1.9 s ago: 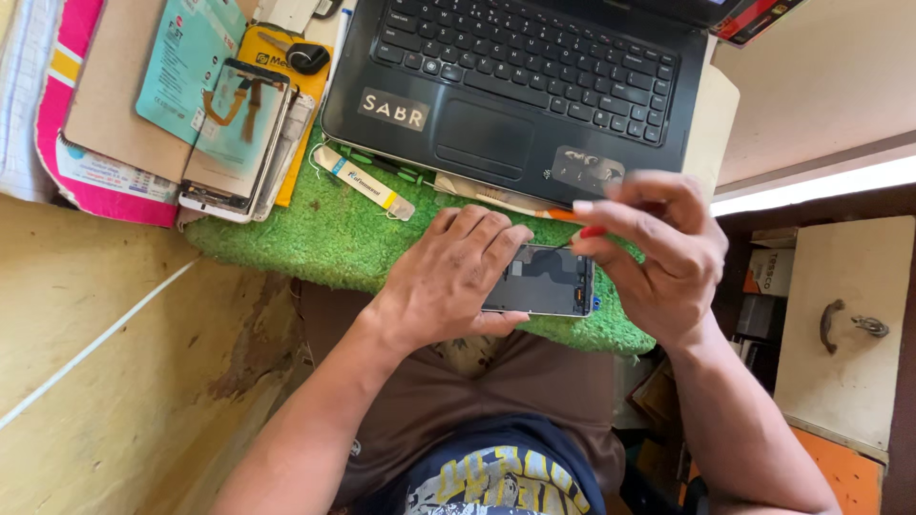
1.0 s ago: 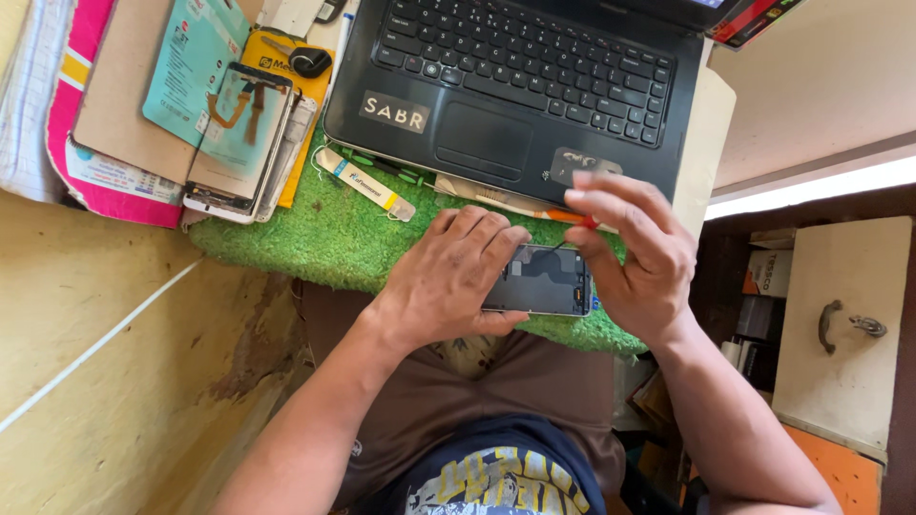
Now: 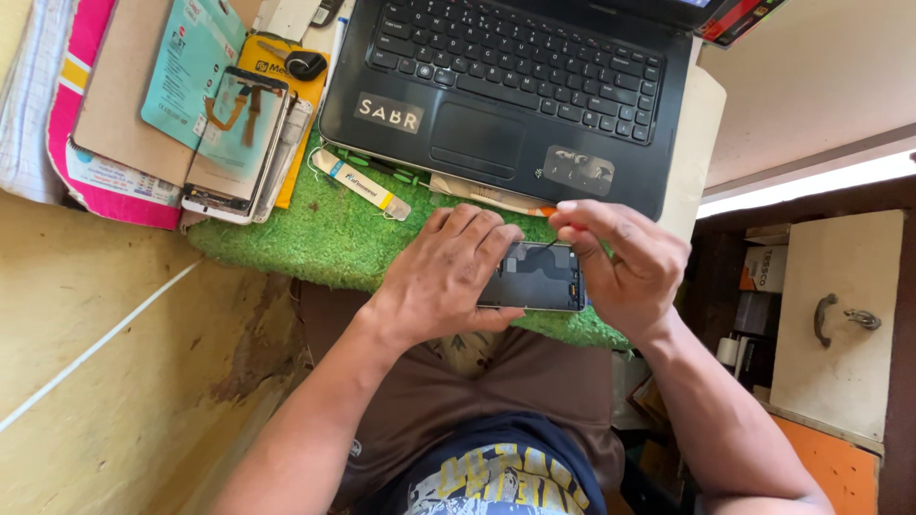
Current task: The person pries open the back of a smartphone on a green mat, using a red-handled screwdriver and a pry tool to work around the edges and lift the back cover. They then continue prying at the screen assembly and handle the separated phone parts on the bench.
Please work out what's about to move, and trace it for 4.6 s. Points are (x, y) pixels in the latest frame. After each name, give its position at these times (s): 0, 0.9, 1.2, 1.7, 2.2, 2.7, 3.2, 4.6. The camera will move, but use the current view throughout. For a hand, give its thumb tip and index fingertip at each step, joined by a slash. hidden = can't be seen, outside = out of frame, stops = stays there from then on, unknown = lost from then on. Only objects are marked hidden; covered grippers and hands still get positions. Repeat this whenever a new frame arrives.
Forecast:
red and white screwdriver: (575, 227) (581, 236) (613, 208) (582, 160) (564, 161) (569, 146) (526, 216) (564, 228)
opened black smartphone: (518, 275) (518, 275) (519, 275) (520, 274) (538, 274) stops
left hand: (517, 313)/(514, 227) (516, 312)/(512, 227) (515, 313)/(512, 226) (484, 316)/(488, 227) (511, 322)/(507, 230) (496, 303)/(487, 222) (471, 311)/(469, 239) (471, 314)/(480, 252)
right hand: (568, 221)/(567, 204) (560, 239)/(578, 221) (591, 204)/(625, 152) (551, 168)/(557, 159) (542, 175)/(549, 168) (552, 152)/(566, 146) (521, 226)/(521, 214) (580, 213)/(591, 192)

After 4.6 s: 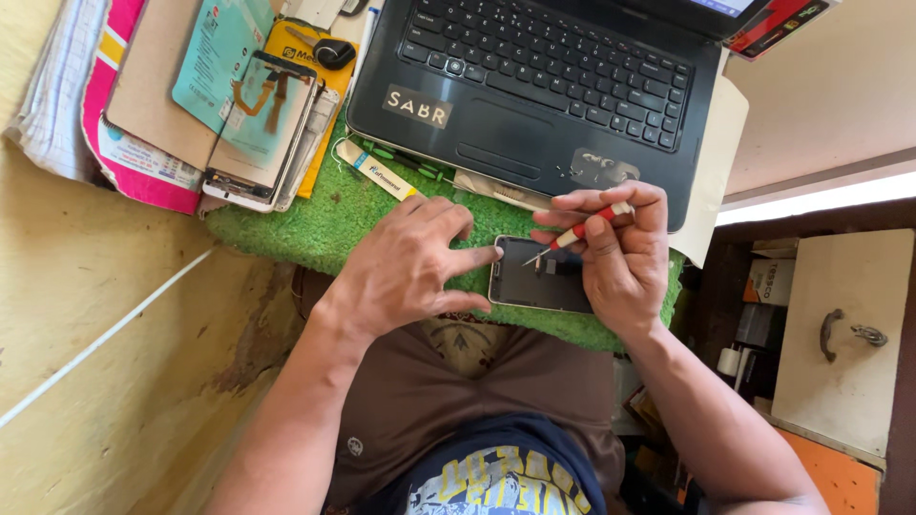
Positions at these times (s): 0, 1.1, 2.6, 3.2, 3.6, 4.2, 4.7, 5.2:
red and white screwdriver: (580, 232) (576, 215) (522, 238) (595, 191) (572, 215) (573, 214) (575, 211) (562, 217)
left hand: (482, 314)/(493, 252) (490, 311)/(498, 241) (493, 311)/(489, 234) (497, 310)/(495, 238) (497, 313)/(498, 240) stops
right hand: (597, 218)/(609, 197) (589, 202)/(604, 188) (528, 245)/(522, 232) (572, 195)/(560, 170) (582, 206)/(598, 192) (582, 202)/(596, 188) (590, 198)/(608, 185) (569, 209)/(587, 195)

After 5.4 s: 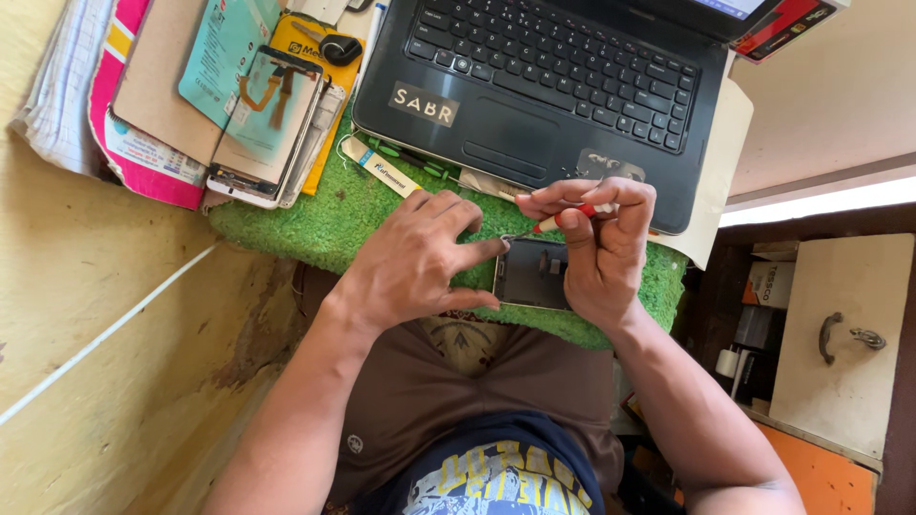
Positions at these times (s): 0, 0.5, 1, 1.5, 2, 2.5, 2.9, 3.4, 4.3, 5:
red and white screwdriver: (565, 216) (564, 217) (523, 217) (524, 218) (526, 225) (517, 231) (520, 229) (683, 166) (597, 163) (527, 282)
opened black smartphone: (560, 276) (560, 276) (560, 274) (561, 275) (560, 275) (559, 276) (559, 275) (561, 274) (573, 265) (575, 262)
right hand: (570, 209)/(592, 197) (567, 207)/(590, 198) (515, 233)/(512, 177) (518, 236)/(515, 205) (535, 211)/(528, 185) (508, 258)/(516, 215) (509, 242)/(510, 208) (666, 162)/(734, 108) (585, 168)/(597, 164) (536, 287)/(524, 274)

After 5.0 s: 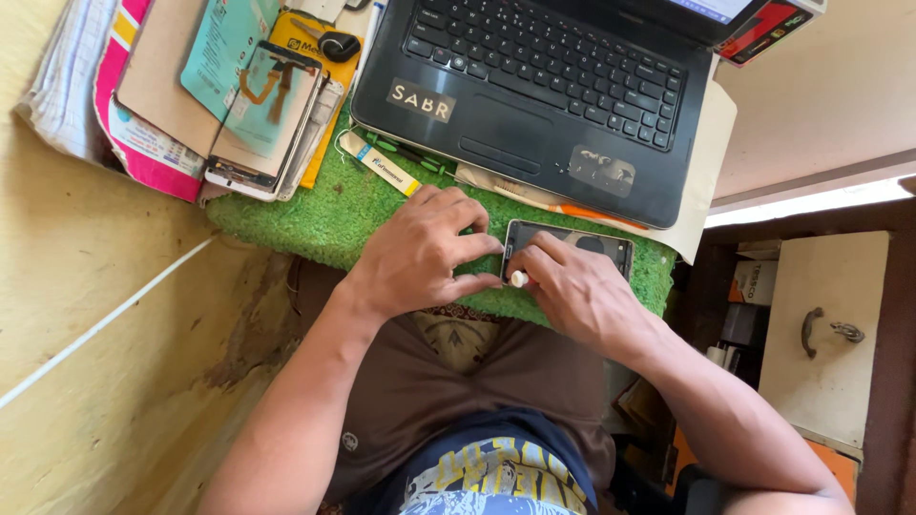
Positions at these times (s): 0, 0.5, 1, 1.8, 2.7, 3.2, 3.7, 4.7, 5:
red and white screwdriver: (520, 279) (612, 220) (562, 266) (520, 268) (532, 278) (533, 276) (634, 206) (572, 139) (591, 139)
left hand: (495, 288)/(495, 251) (497, 290)/(499, 261) (498, 290)/(503, 269) (500, 289)/(504, 271) (499, 289)/(503, 271) (499, 289)/(503, 272) (498, 290)/(503, 274) (498, 292)/(497, 265) (497, 287)/(497, 262)
right hand: (529, 284)/(517, 271) (597, 239)/(595, 177) (563, 269)/(584, 255) (535, 285)/(523, 259) (522, 282)/(521, 260) (529, 284)/(536, 257) (618, 206)/(628, 172) (561, 151)/(581, 147) (574, 150)/(593, 147)

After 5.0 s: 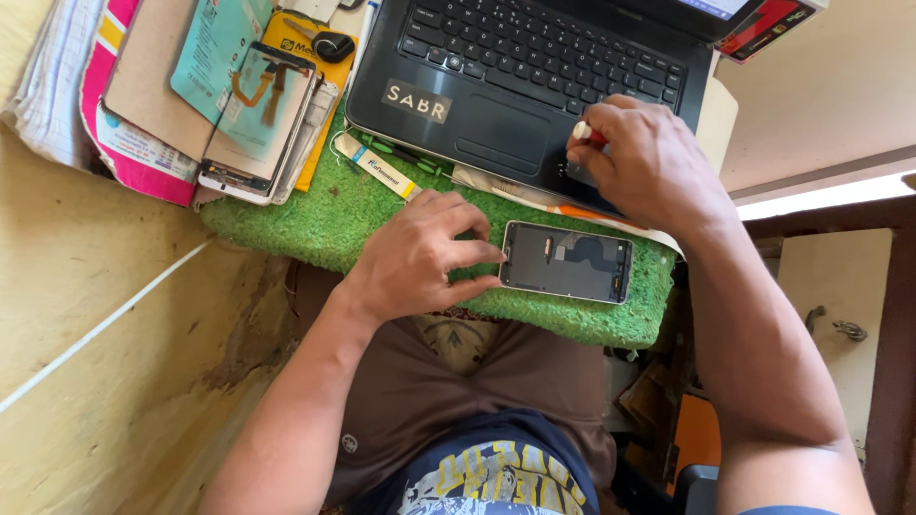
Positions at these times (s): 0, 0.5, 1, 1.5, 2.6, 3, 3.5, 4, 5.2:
red and white screwdriver: (590, 137) (560, 147) (554, 191) (524, 256) (592, 258) (583, 267) (579, 263) (574, 258) (532, 258)
right hand: (573, 148)/(592, 145) (559, 153)/(574, 147) (563, 201)/(568, 187) (524, 264)/(526, 248) (585, 258)/(594, 246) (566, 263)/(580, 259) (562, 260)/(576, 256) (551, 255)/(567, 250) (526, 259)/(528, 232)

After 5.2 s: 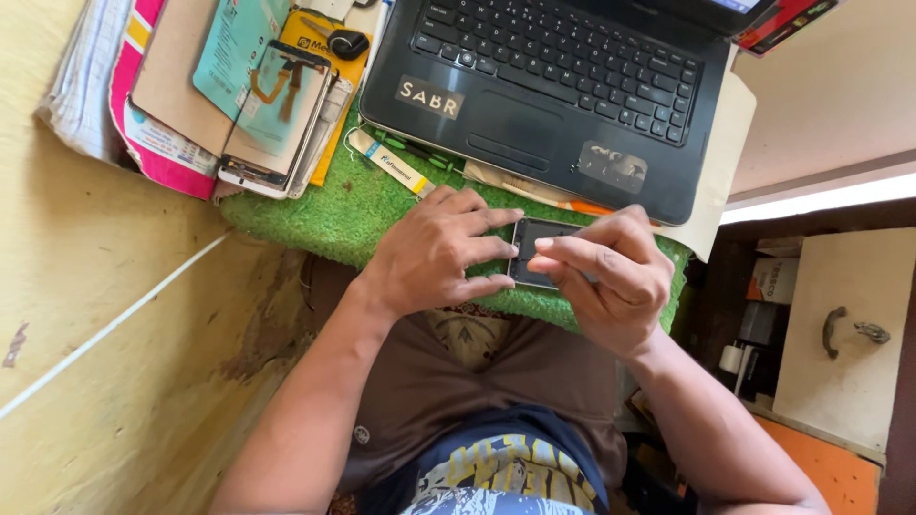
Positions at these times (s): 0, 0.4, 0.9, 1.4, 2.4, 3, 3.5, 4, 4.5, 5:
red and white screwdriver: (544, 255) (546, 261) (542, 255) (538, 263) (542, 261) (611, 167) (582, 170) (628, 158) (565, 285) (656, 244)
right hand: (538, 255)/(540, 228) (543, 261)/(542, 235) (556, 268)/(549, 245) (524, 260)/(537, 242) (529, 261)/(543, 247) (585, 174)/(591, 165) (590, 171)/(585, 161) (612, 163)/(620, 156) (567, 292)/(565, 276) (631, 254)/(627, 219)

